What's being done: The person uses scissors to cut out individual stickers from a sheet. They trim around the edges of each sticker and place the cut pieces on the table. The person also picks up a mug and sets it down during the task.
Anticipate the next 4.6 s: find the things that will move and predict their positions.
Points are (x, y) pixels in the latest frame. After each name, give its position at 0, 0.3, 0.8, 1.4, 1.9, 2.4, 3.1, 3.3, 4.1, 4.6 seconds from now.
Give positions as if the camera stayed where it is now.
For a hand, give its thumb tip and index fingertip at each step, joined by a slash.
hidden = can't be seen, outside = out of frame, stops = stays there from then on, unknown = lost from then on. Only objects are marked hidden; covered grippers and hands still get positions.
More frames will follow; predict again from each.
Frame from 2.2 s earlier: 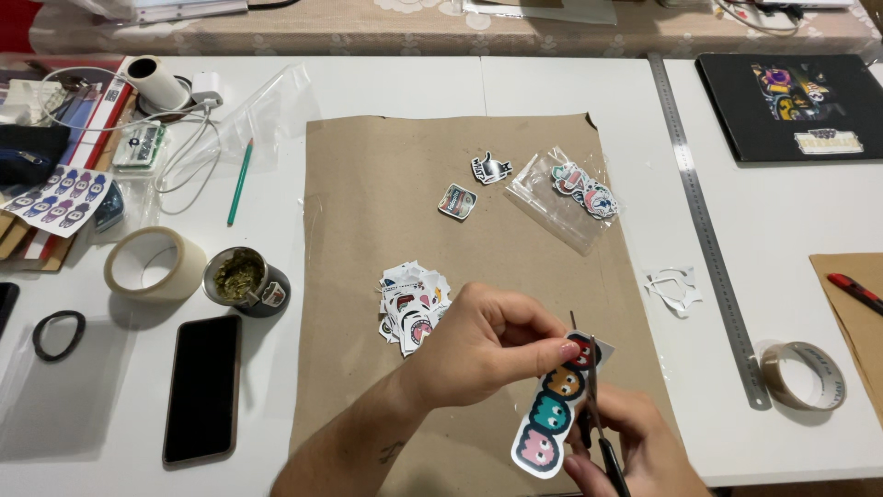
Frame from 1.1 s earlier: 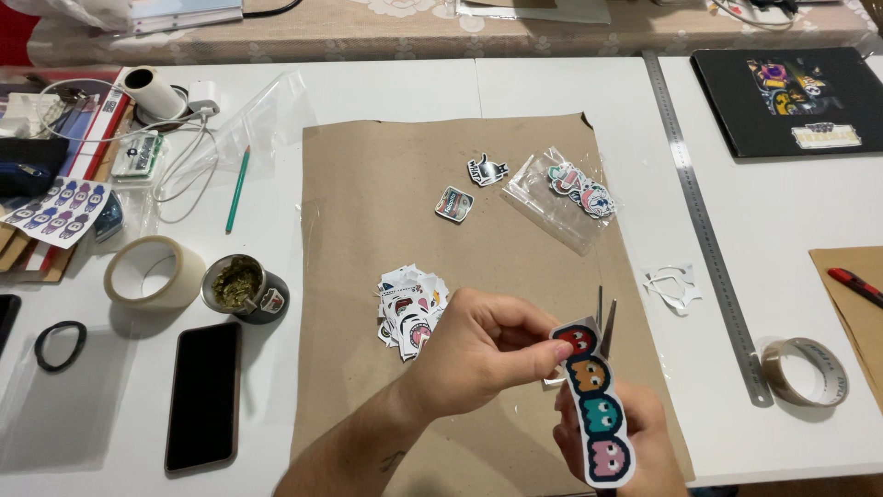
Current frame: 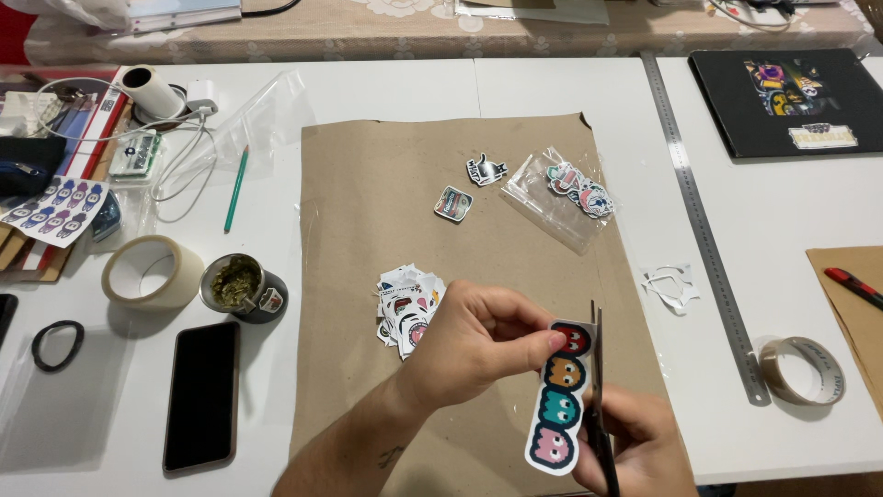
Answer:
black-handled scissors: (596, 393) (596, 401) (596, 409) (595, 411) (599, 419) (611, 384) (680, 330) (660, 334) (571, 372) (569, 375)
four-ghost Pac-Man sticker: (561, 395) (547, 393) (522, 384) (523, 400) (518, 398) (524, 394) (595, 346) (569, 334) (524, 326) (523, 326)
left hand: (562, 341)/(563, 340) (560, 339)/(561, 337) (560, 338)/(559, 340) (566, 362)/(564, 366) (563, 367)/(564, 368) (564, 365)/(556, 369) (583, 410)/(611, 320) (582, 340)/(589, 332) (554, 331)/(528, 353) (556, 331)/(523, 359)
right hand: (561, 433)/(569, 435) (559, 435)/(557, 420) (566, 448)/(571, 446) (570, 455)/(573, 444) (581, 460)/(586, 451) (617, 452)/(583, 431) (614, 346)/(633, 340) (595, 351)/(615, 344) (511, 401)/(527, 379) (514, 398)/(531, 384)

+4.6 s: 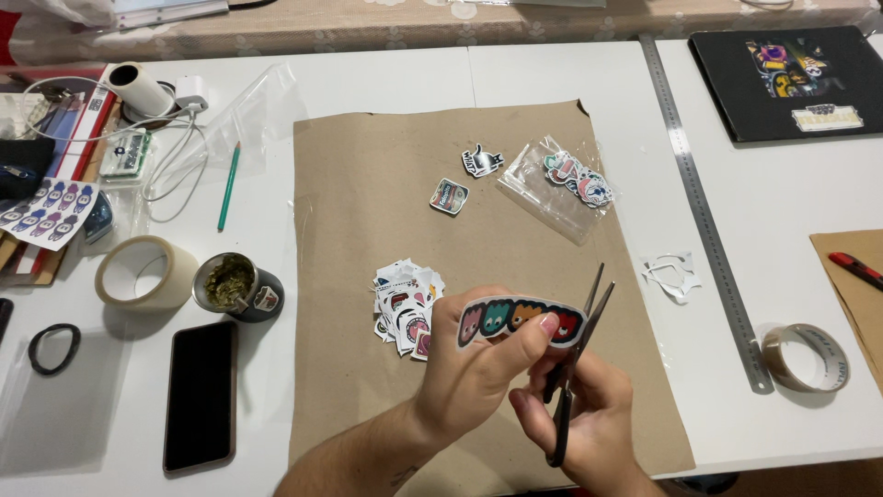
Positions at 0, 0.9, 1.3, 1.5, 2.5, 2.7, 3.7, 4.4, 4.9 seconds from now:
black-handled scissors: (568, 366) (594, 360) (603, 347) (620, 346) (708, 358) (616, 355) (567, 358) (749, 312) (747, 315)
four-ghost Pac-Man sticker: (516, 319) (463, 195) (466, 174) (452, 183) stops
brown packing tape roll: (804, 358) (804, 358) (804, 358) (804, 358) (804, 358) (804, 358) (804, 358) (804, 303) (783, 271)
white paper offcut strip: hidden (542, 352) (542, 352) (540, 346) (681, 308) stops
left hand: (554, 322)/(521, 352) (460, 200)/(462, 195) (489, 211)/(462, 184) (565, 365)/(512, 295) (617, 335)/(625, 315) (477, 351)/(484, 339) (438, 366)/(426, 340) (433, 363)/(427, 339) (434, 345)/(431, 340)
right hand: (514, 390)/(531, 375) (557, 383)/(566, 355) (571, 369)/(576, 344) (586, 365)/(588, 349) (673, 374)/(664, 364) (592, 377)/(579, 354) (536, 394)/(549, 369) (730, 303)/(737, 292) (722, 295)/(728, 293)

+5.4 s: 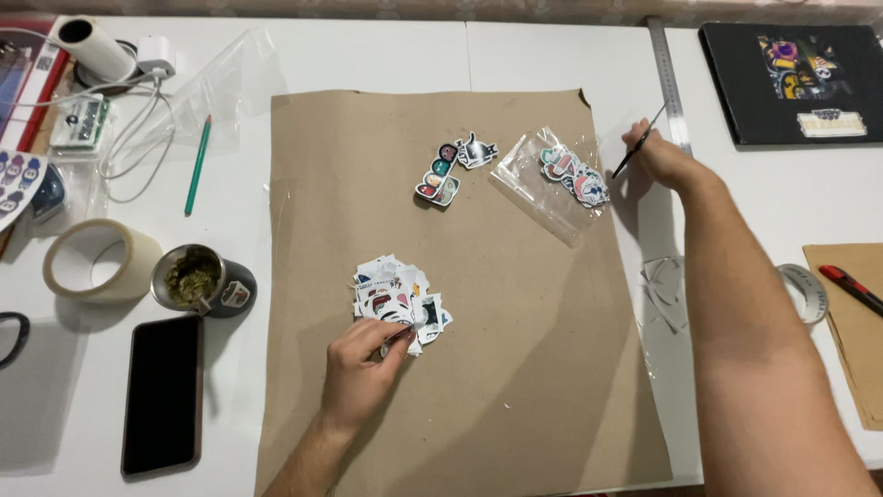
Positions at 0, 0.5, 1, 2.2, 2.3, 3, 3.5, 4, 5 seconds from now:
black-handled scissors: (642, 138) (670, 290) (702, 217) (742, 168) (726, 195) (738, 210) (765, 120) (616, 116) (520, 299)
maroon Uno card sticker: (397, 335) (400, 343) (404, 346) (410, 339) (411, 337) (403, 343) (392, 344) (388, 332) (461, 329)
long steel ruler: (679, 135) (679, 135) (679, 135) (679, 135) (691, 208) (689, 178) (687, 115) (563, 119) (565, 130)
left hand: (408, 335)/(408, 336) (411, 342)/(409, 340) (413, 344)/(411, 341) (408, 344)/(407, 333) (408, 343)/(407, 333) (408, 344)/(407, 336) (408, 344)/(405, 338) (400, 337)/(398, 335) (480, 332)/(472, 323)
right hand: (635, 118)/(624, 141) (650, 297)/(652, 253) (676, 213)/(680, 216) (728, 199)/(722, 182) (701, 225)/(723, 224) (727, 240)/(733, 231) (725, 147)/(732, 129) (602, 140)/(602, 128) (480, 325)/(494, 311)

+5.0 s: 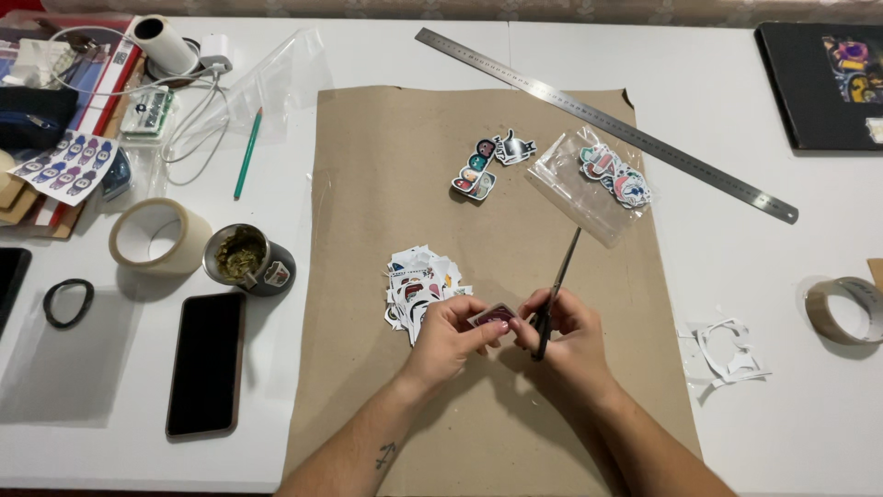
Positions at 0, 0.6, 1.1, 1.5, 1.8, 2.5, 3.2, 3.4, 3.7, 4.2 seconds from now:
black-handled scissors: (553, 297) (535, 311) (540, 299) (530, 302) stops
maroon Uno card sticker: (494, 319) (499, 320) (510, 295) (501, 300) (498, 305) stops
mate mug with metal straw: (248, 260) (248, 260) (248, 260) (248, 258) (303, 295) outside outside outside (329, 390) (246, 309)
left hand: (511, 328)/(502, 318) (504, 320)/(498, 329) (279, 274)/(156, 280) (288, 261)/(231, 238) (351, 315)/(279, 265) outside outside outside/(553, 495) (384, 415)/(306, 351) (287, 311)/(224, 293)
right hand: (511, 321)/(526, 308) (490, 338)/(509, 327) (498, 316)/(516, 305) (487, 328)/(504, 311) (488, 328)/(502, 312) (491, 329)/(506, 319) stops

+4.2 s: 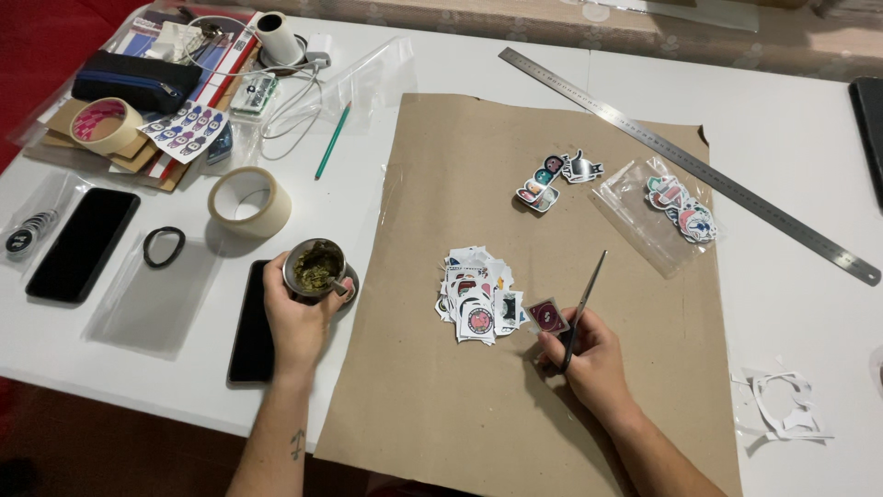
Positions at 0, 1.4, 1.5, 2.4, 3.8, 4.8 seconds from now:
black-handled scissors: (578, 313) (621, 316) (618, 318) (559, 362) (564, 366) (573, 370)
maroon Uno card sticker: (546, 318) (555, 323) (555, 322) (535, 328) (542, 337) (531, 327)
left hand: (351, 282)/(299, 255) (568, 331)/(568, 324) (573, 327)/(566, 320) (544, 319)/(541, 325) (554, 327)/(555, 335) (556, 332)/(552, 332)
right hand: (540, 335)/(553, 332) (572, 331)/(594, 327) (569, 332)/(590, 324) (525, 391)/(542, 384) (532, 389)/(549, 385) (561, 409)/(572, 402)

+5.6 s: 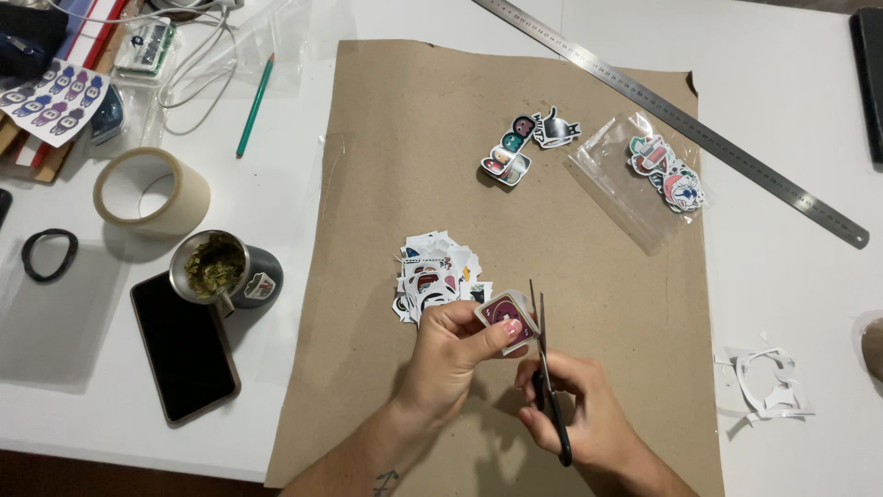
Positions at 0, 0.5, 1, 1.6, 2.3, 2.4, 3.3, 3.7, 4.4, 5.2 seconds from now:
maroon Uno card sticker: (508, 323) (500, 319) (505, 325) (503, 325) (505, 325) (506, 324) (500, 324) (499, 323) (507, 336) (513, 343)
left hand: (517, 327)/(519, 324) (513, 325)/(510, 328) (516, 330)/(514, 332) (514, 327)/(515, 328) (515, 327)/(511, 332) (515, 328)/(513, 331) (513, 328)/(510, 330) (512, 327)/(510, 328) (513, 320)/(494, 338) (519, 329)/(515, 336)

